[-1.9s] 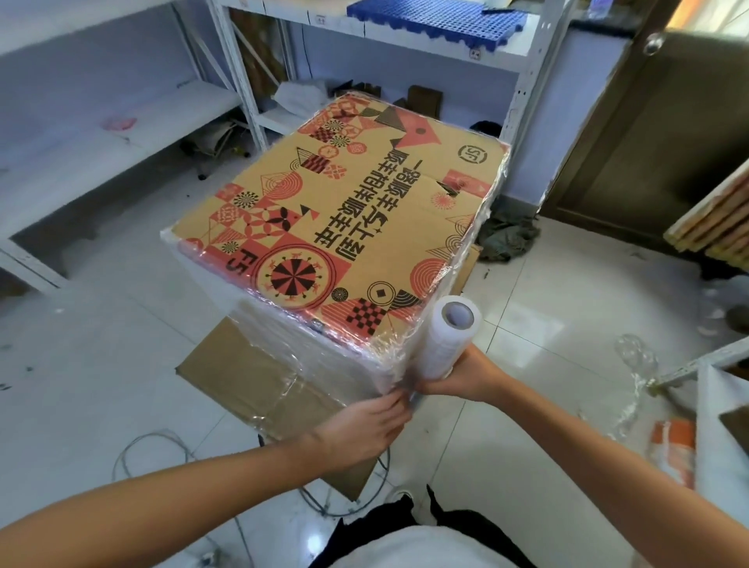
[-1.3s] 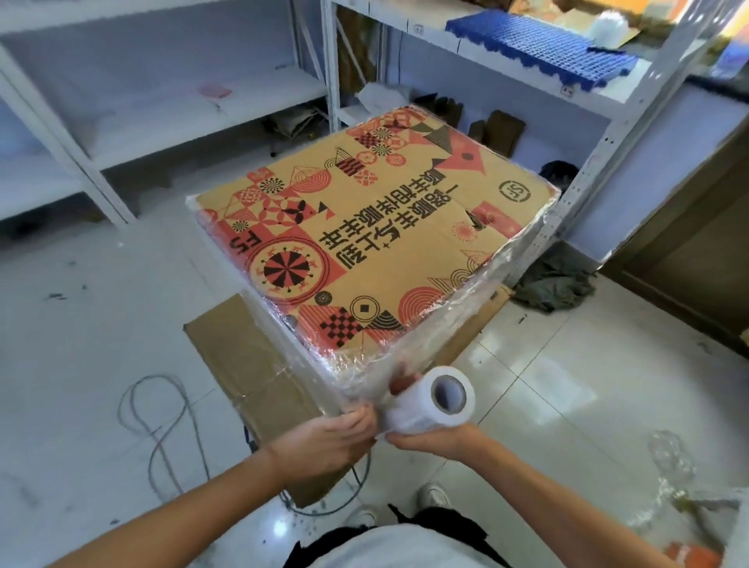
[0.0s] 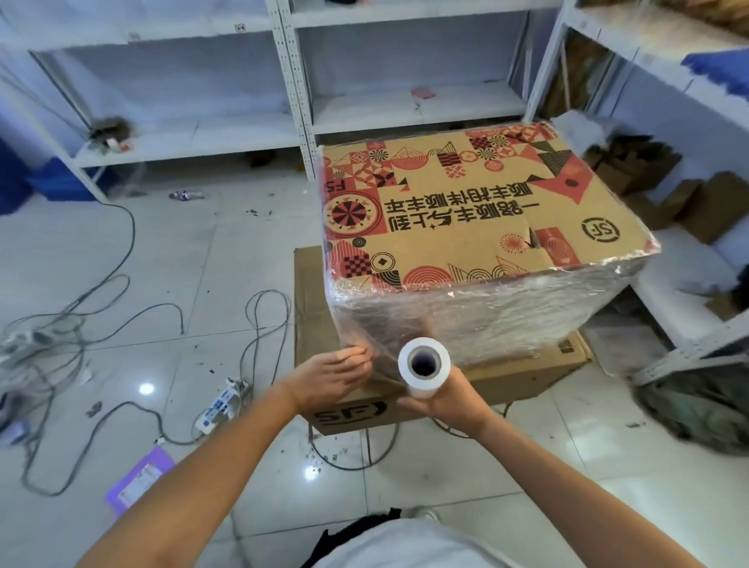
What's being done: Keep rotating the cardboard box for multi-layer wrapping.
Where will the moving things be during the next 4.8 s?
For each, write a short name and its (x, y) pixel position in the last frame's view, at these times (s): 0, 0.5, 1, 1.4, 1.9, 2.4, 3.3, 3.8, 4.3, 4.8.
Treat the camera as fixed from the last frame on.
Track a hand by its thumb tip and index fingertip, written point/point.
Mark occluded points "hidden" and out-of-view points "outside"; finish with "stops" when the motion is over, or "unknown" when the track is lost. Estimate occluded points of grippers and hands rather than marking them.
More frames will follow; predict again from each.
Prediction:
roll of clear stretch film: (424, 369) (448, 345) (455, 363) (470, 336) (467, 346) (470, 367) (470, 340) (467, 342) (471, 334) (468, 342)
left hand: (325, 376)/(356, 358) (348, 382)/(364, 363) (366, 403)/(382, 381) (363, 391)/(380, 371) (368, 362)/(413, 373) (381, 370)/(421, 383) (378, 371)/(418, 377) (380, 354)/(427, 357) (378, 324)/(421, 323) (380, 330)/(423, 310)
right hand: (396, 402)/(406, 361) (405, 369)/(432, 338) (433, 397)/(437, 364) (440, 366)/(465, 337) (436, 377)/(461, 341) (441, 393)/(451, 357) (443, 372)/(464, 344) (443, 373)/(465, 335) (445, 366)/(464, 330) (438, 374)/(460, 336)

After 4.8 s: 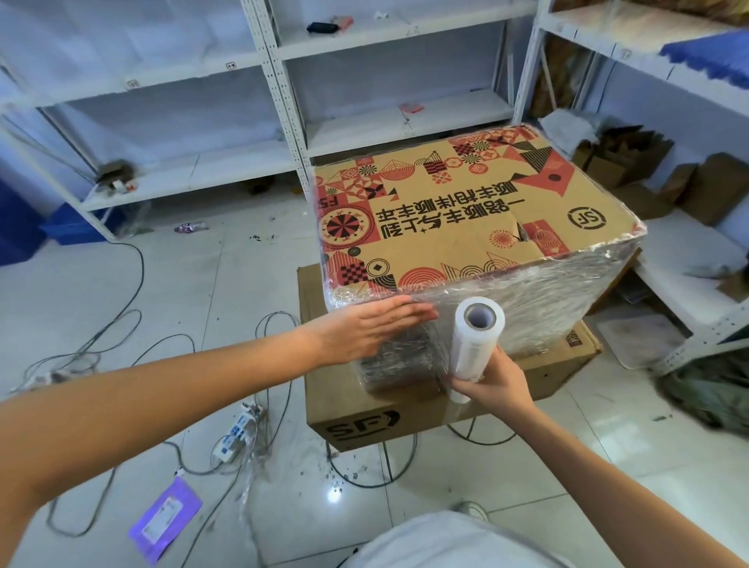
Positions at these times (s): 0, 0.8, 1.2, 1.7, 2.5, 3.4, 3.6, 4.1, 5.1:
roll of clear stretch film: (473, 345) (518, 344) (521, 335) (518, 340) (531, 343) (557, 318) (551, 316) (561, 320) (571, 325)
left hand: (383, 341)/(424, 317) (385, 342)/(423, 314) (399, 350)/(451, 350) (411, 339)/(446, 321) (419, 344)/(463, 324) (430, 351)/(475, 349) (433, 345)/(474, 350) (422, 360)/(471, 343) (447, 372)/(480, 369)
right hand: (446, 380)/(464, 340) (475, 376)/(508, 337) (473, 357)/(506, 335) (482, 377)/(507, 328) (507, 379)/(527, 334) (514, 339)/(553, 304) (512, 346)/(550, 310) (535, 350)/(551, 313) (546, 346)/(543, 331)

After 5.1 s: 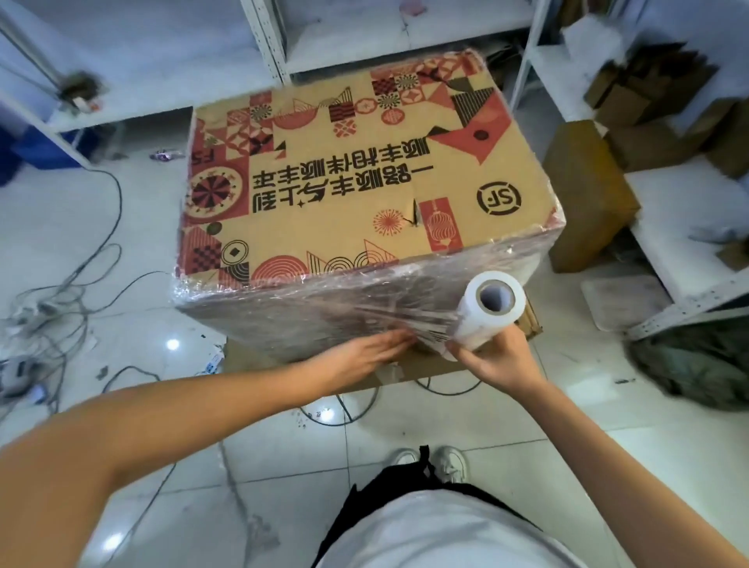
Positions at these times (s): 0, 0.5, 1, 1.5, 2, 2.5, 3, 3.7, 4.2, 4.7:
roll of clear stretch film: (483, 314) (481, 302) (487, 300) (478, 307) (479, 328) (524, 317) (517, 317) (546, 292) (550, 280) (556, 291)
left hand: (356, 350)/(395, 347) (360, 324)/(384, 320) (361, 323)/(405, 299) (365, 289)/(401, 255) (412, 283)/(415, 243) (412, 269)/(405, 243) (409, 256)/(400, 236) (411, 254)/(401, 233) (413, 236)/(399, 222) (408, 247)/(400, 235)
right hand: (446, 339)/(458, 316) (440, 331)/(464, 296) (446, 322)/(471, 298) (438, 336)/(459, 304) (449, 360)/(453, 325) (476, 349)/(494, 322) (472, 349)/(492, 313) (514, 330)/(517, 285) (523, 318)/(523, 268) (532, 333)/(535, 304)

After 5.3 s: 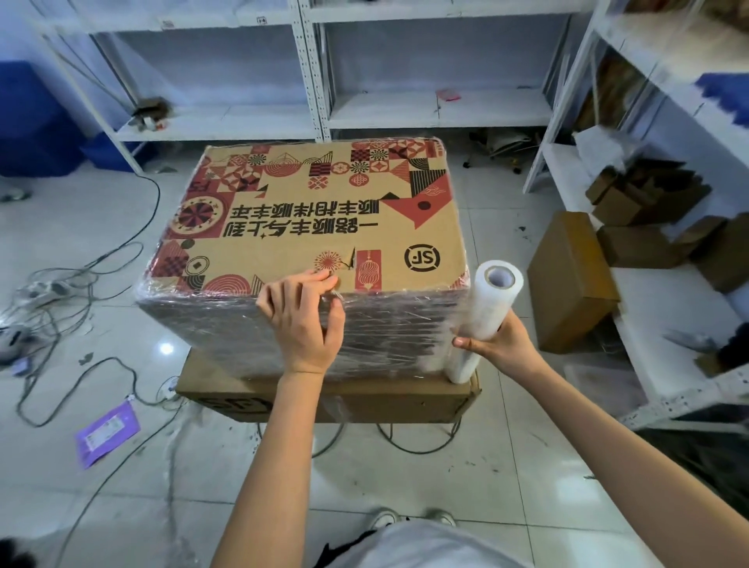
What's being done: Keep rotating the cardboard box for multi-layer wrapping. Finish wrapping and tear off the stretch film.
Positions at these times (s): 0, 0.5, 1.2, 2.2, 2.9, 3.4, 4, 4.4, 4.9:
roll of clear stretch film: (483, 319) (483, 313) (475, 317) (475, 313) (480, 319) (480, 302) (479, 302) (471, 302) (466, 313)
left hand: (333, 288)/(329, 279) (365, 280)/(359, 271) (402, 384)/(431, 379) (372, 340)/(410, 332) (403, 370)/(448, 376) (421, 360)/(465, 356) (455, 296)/(490, 262) (473, 294)/(464, 257) (463, 297)/(458, 262)
right hand: (454, 338)/(464, 302) (454, 325)/(470, 289) (452, 336)/(452, 300) (447, 333)/(453, 294) (464, 348)/(465, 312) (461, 326)/(468, 293) (468, 329)/(470, 280) (478, 334)/(471, 281) (472, 347)/(449, 310)

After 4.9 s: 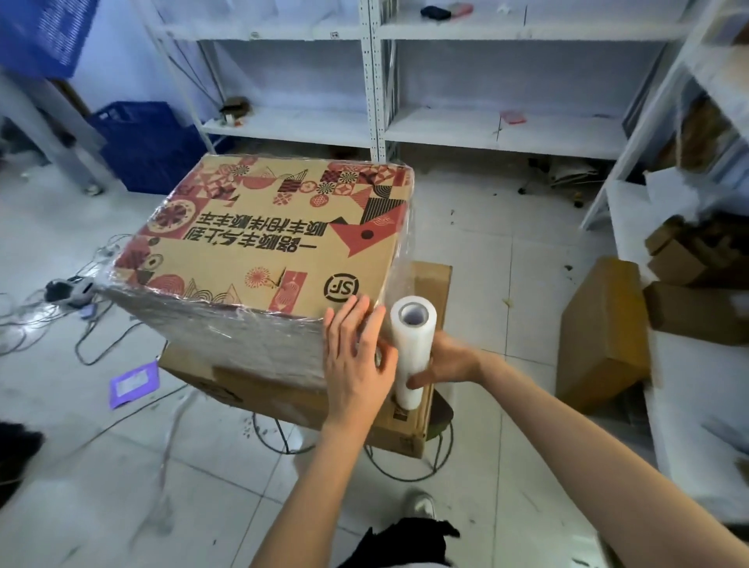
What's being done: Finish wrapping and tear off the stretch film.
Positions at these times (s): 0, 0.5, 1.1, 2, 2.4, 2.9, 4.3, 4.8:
roll of clear stretch film: (411, 349) (421, 324) (421, 311) (401, 334) (406, 330) (408, 311) (413, 318) (417, 293)
left hand: (383, 333)/(375, 298) (388, 318)/(381, 290) (382, 315)/(374, 291) (376, 332)/(354, 305) (380, 333)/(364, 298) (380, 327)/(361, 299) stops
right hand: (405, 384)/(397, 341) (414, 356)/(402, 323) (409, 340)/(415, 321) (419, 369)/(390, 332) (434, 366)/(398, 338) (426, 343)/(406, 313) (448, 345)/(405, 330) (440, 329)/(409, 310)

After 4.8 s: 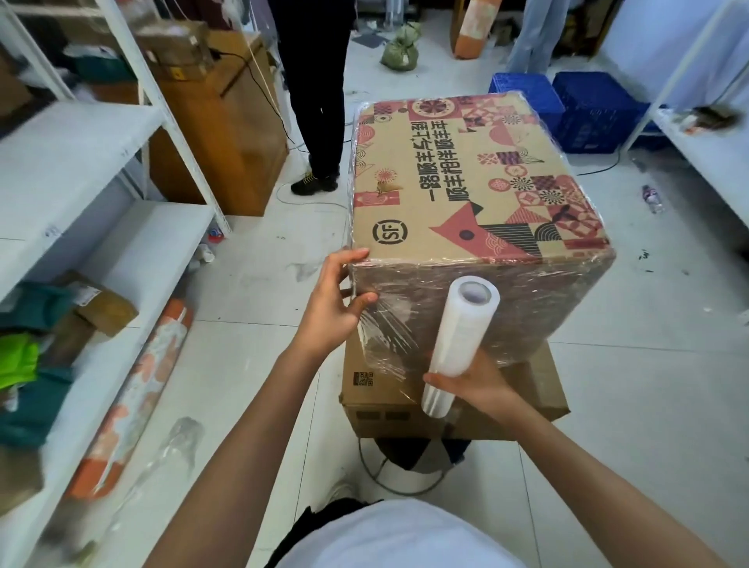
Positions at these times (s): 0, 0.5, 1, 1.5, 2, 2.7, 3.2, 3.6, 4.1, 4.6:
roll of clear stretch film: (459, 343) (486, 330) (490, 334) (512, 332) (509, 337) (512, 336) (514, 336) (504, 336) (511, 334) (503, 333)
left hand: (377, 294)/(368, 251) (383, 296)/(373, 253) (384, 298)/(373, 257) (390, 303)/(384, 258) (415, 445)/(434, 414) (443, 364)/(452, 346) (405, 349)/(454, 358) (420, 350)/(466, 343) (428, 304)/(473, 281) (463, 276)/(455, 243)
right hand: (422, 379)/(439, 343) (446, 356)/(478, 327) (458, 370)/(484, 332) (472, 361)/(515, 327) (468, 360)/(512, 326) (472, 358)/(520, 324) (472, 362)/(516, 330) (466, 363)/(509, 327) (472, 359)/(512, 324) (469, 363)/(506, 326)

